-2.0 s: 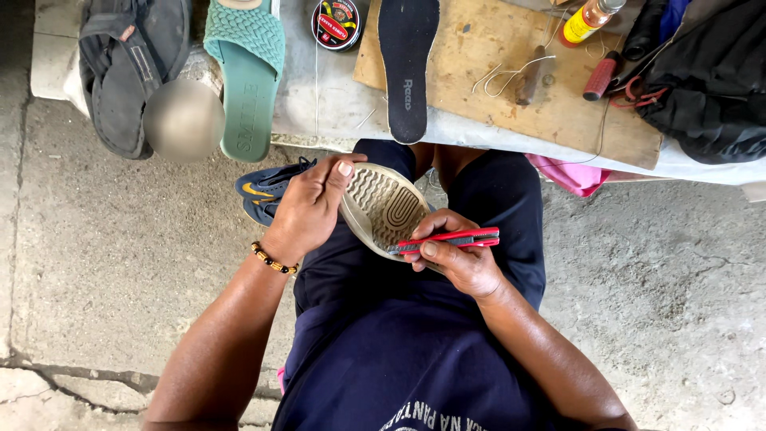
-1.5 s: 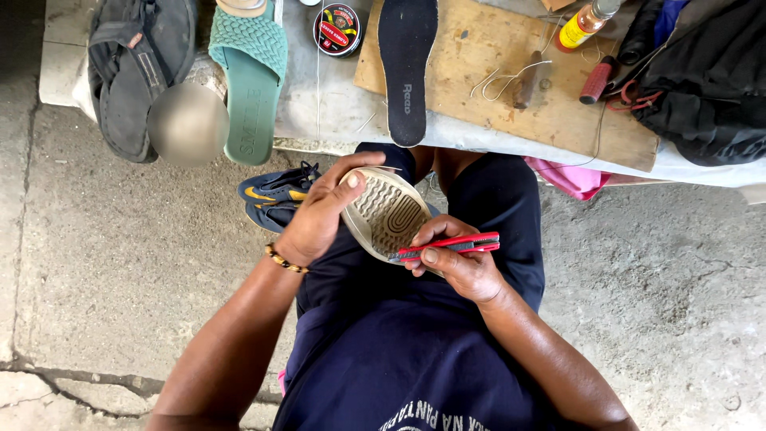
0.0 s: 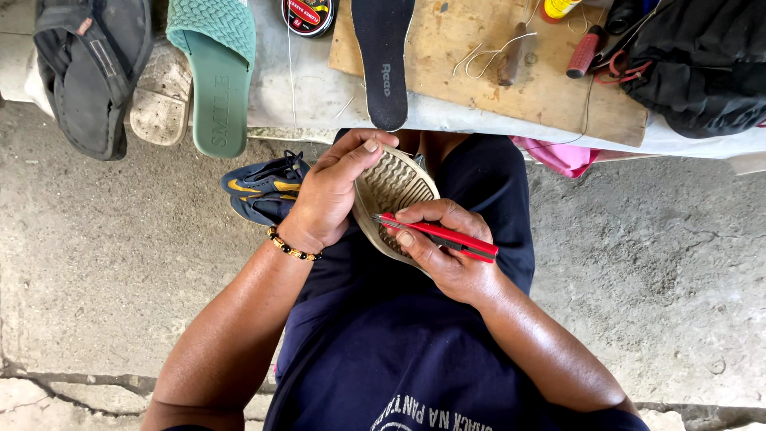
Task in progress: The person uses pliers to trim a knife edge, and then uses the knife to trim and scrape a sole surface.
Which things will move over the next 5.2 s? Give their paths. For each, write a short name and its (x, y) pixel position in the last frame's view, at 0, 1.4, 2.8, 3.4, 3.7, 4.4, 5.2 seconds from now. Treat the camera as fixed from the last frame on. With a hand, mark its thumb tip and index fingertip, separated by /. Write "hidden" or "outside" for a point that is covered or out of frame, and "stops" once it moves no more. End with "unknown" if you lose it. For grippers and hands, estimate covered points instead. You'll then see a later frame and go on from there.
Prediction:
sneaker with beige Reebok sole: (399, 206) (401, 211) (399, 218) (387, 227) (388, 231) (407, 231) (442, 208)
red utility knife: (437, 235) (453, 245) (462, 244) (484, 222) (482, 226) (501, 246) (537, 267)
left hand: (376, 145)/(391, 136) (380, 145)/(396, 136) (373, 147)/(386, 138) (364, 196)/(328, 144) (354, 255)/(331, 136) (379, 179)/(363, 134) (443, 177)/(401, 131)
right hand: (397, 230)/(397, 214) (411, 244)/(409, 228) (425, 244)/(422, 228) (463, 214)/(457, 199) (464, 217)/(456, 204) (473, 241)/(467, 223) (504, 252)/(499, 240)

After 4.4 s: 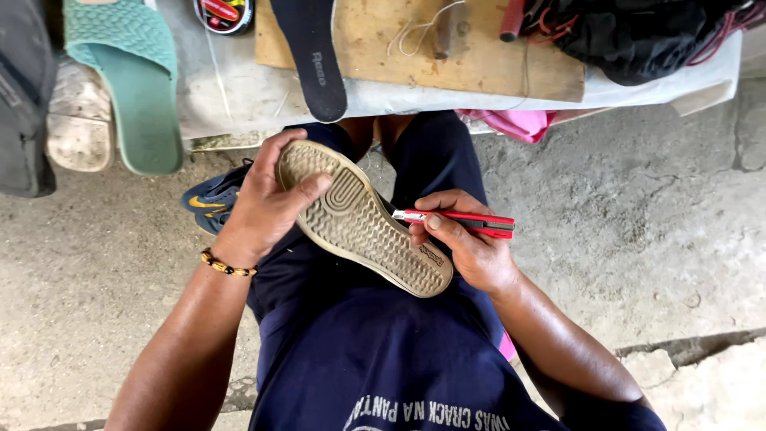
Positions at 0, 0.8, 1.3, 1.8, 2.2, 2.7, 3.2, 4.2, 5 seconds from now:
sneaker with beige Reebok sole: (363, 221) (398, 193) (401, 193) (401, 193) (402, 193) (404, 194) stops
red utility knife: (456, 221) (494, 237) (489, 232) (493, 233) (491, 234) (490, 239) (487, 255) (506, 257) (480, 279)
left hand: (323, 173)/(301, 129) (392, 161)/(345, 121) (396, 166)/(348, 119) (392, 167)/(345, 120) (395, 167)/(347, 119) (401, 170)/(352, 118) (393, 175)/(349, 128) (399, 171)/(351, 121) (400, 173)/(351, 121)
right hand: (428, 221)/(421, 205) (460, 227)/(455, 216) (453, 219)/(450, 208) (470, 221)/(450, 212) (459, 225)/(450, 212) (459, 227)/(454, 217) (457, 246)/(454, 235) (471, 244)/(465, 235) (455, 255)/(447, 244)

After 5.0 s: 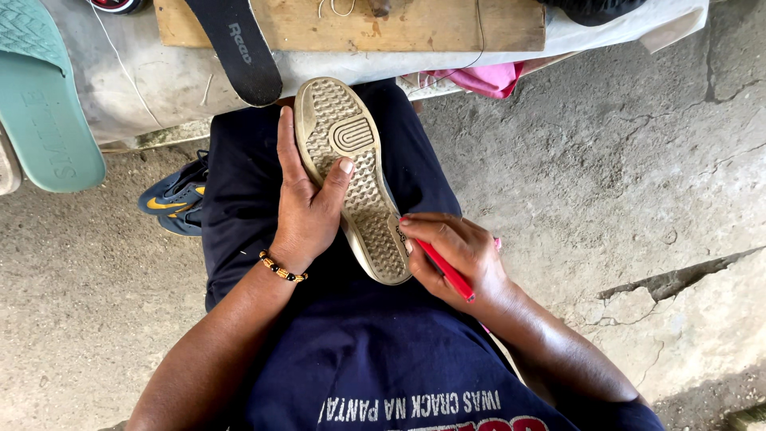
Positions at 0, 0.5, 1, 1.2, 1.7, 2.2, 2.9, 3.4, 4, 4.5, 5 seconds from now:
sneaker with beige Reebok sole: (357, 184) (358, 183) (357, 184) (356, 184) (360, 186) (360, 186) (354, 183) (343, 186) (328, 194) (324, 194) (313, 206)
red utility knife: (440, 265) (465, 260) (456, 227) (455, 227) (454, 236) (463, 245) (468, 214) (427, 221) (431, 214) (436, 214) (388, 241)
left hand: (345, 157)/(281, 104) (347, 156)/(285, 102) (347, 160)/(288, 104) (346, 160)/(287, 104) (353, 164)/(293, 104) (354, 165)/(294, 105) (347, 160)/(282, 103) (334, 161)/(259, 108) (309, 173)/(239, 134) (303, 174)/(231, 136) (309, 253)/(289, 165)
right hand: (412, 242)/(402, 231) (427, 250)/(416, 236) (420, 221)/(413, 208) (419, 222)/(412, 208) (418, 228)/(413, 217) (427, 240)/(423, 228) (431, 203)/(426, 184) (393, 229)/(393, 201) (402, 217)/(398, 198) (404, 219)/(402, 206) (358, 274)/(364, 232)

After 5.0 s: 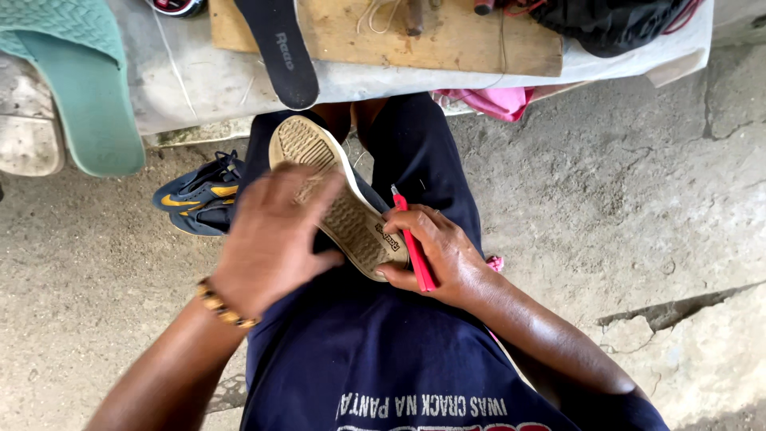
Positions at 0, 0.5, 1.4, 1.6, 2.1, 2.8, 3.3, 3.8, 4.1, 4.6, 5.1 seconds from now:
sneaker with beige Reebok sole: (342, 204) (333, 202) (332, 199) (334, 200) (333, 201) (335, 211) (336, 214) (328, 225) (320, 219) (329, 231) (330, 234)
red utility knife: (412, 241) (498, 217) (475, 210) (473, 208) (471, 210) (480, 229) (482, 241) (481, 222) (462, 178) (474, 204) (480, 222)
left hand: (333, 249)/(323, 163) (353, 230)/(366, 189) (358, 243)/(374, 184) (358, 243)/(373, 185) (358, 243)/(373, 186) (359, 251)/(375, 200) (362, 253)/(374, 203) (361, 246)/(364, 198) (373, 244)/(354, 172) (386, 260)/(375, 183) (385, 262)/(379, 192)
right hand: (381, 271)/(389, 230) (477, 208)/(453, 191) (435, 205)/(429, 193) (431, 203)/(426, 192) (429, 205)/(425, 194) (437, 222)/(433, 213) (443, 230)/(440, 221) (438, 210)/(432, 200) (421, 179)/(416, 170) (432, 200)/(430, 191) (440, 212)/(438, 204)

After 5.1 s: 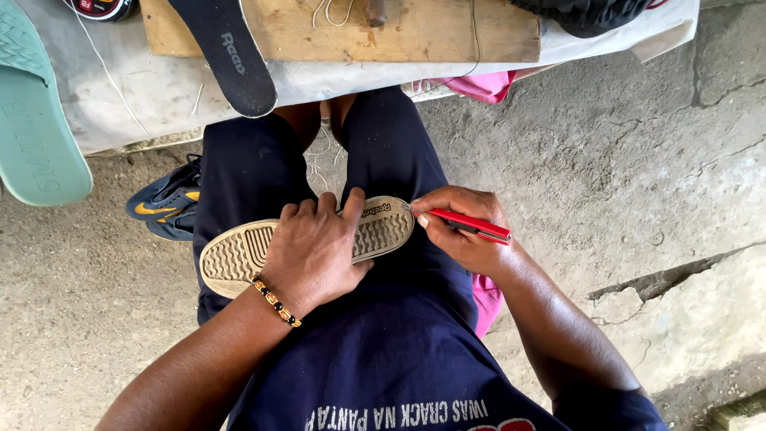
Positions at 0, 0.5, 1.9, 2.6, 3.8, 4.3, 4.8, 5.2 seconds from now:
sneaker with beige Reebok sole: (306, 242) (308, 242) (314, 255) (375, 186) (387, 201) stops
red utility knife: (462, 223) (461, 239) (467, 247) (475, 182) (386, 251) (381, 260) stops
left hand: (367, 266)/(356, 193) (365, 267)/(358, 193) (395, 258)/(361, 194) (342, 172)/(305, 128) (343, 190)/(355, 191) stops
right hand: (419, 213)/(417, 205) (424, 222)/(420, 213) (430, 237)/(423, 226) (427, 167)/(421, 147) (342, 242)/(339, 233) (337, 248)/(334, 242) (339, 252)/(336, 245) (341, 255)/(340, 248)

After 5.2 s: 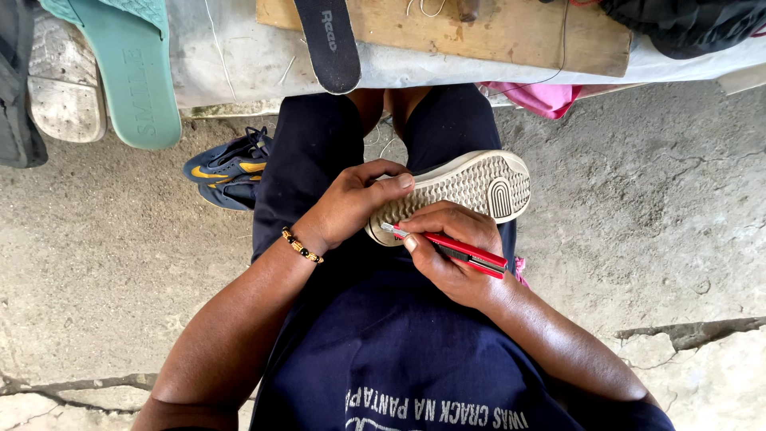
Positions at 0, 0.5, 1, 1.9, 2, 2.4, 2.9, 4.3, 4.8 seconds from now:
sneaker with beige Reebok sole: (448, 194) (446, 194) (445, 191) (440, 176) (440, 174) (441, 176) (425, 184) (427, 191) (400, 226)
red utility knife: (446, 247) (446, 250) (446, 239) (436, 194) (437, 192) (443, 189) (471, 154) (444, 211) (436, 219)
left hand: (411, 179)/(414, 176) (409, 181)/(413, 177) (407, 176)/(412, 173) (399, 156)/(409, 162) (399, 157)/(408, 161) (397, 156)/(408, 161) (383, 161)/(387, 147) (348, 145)/(384, 157) (367, 117)/(392, 149)
right hand: (405, 233)/(405, 226) (404, 238)/(402, 230) (402, 230)/(402, 223) (391, 195)/(391, 189) (392, 195)/(392, 189) (399, 192)/(396, 190) (440, 156)/(431, 151) (404, 206)/(400, 192) (385, 209)/(385, 196)

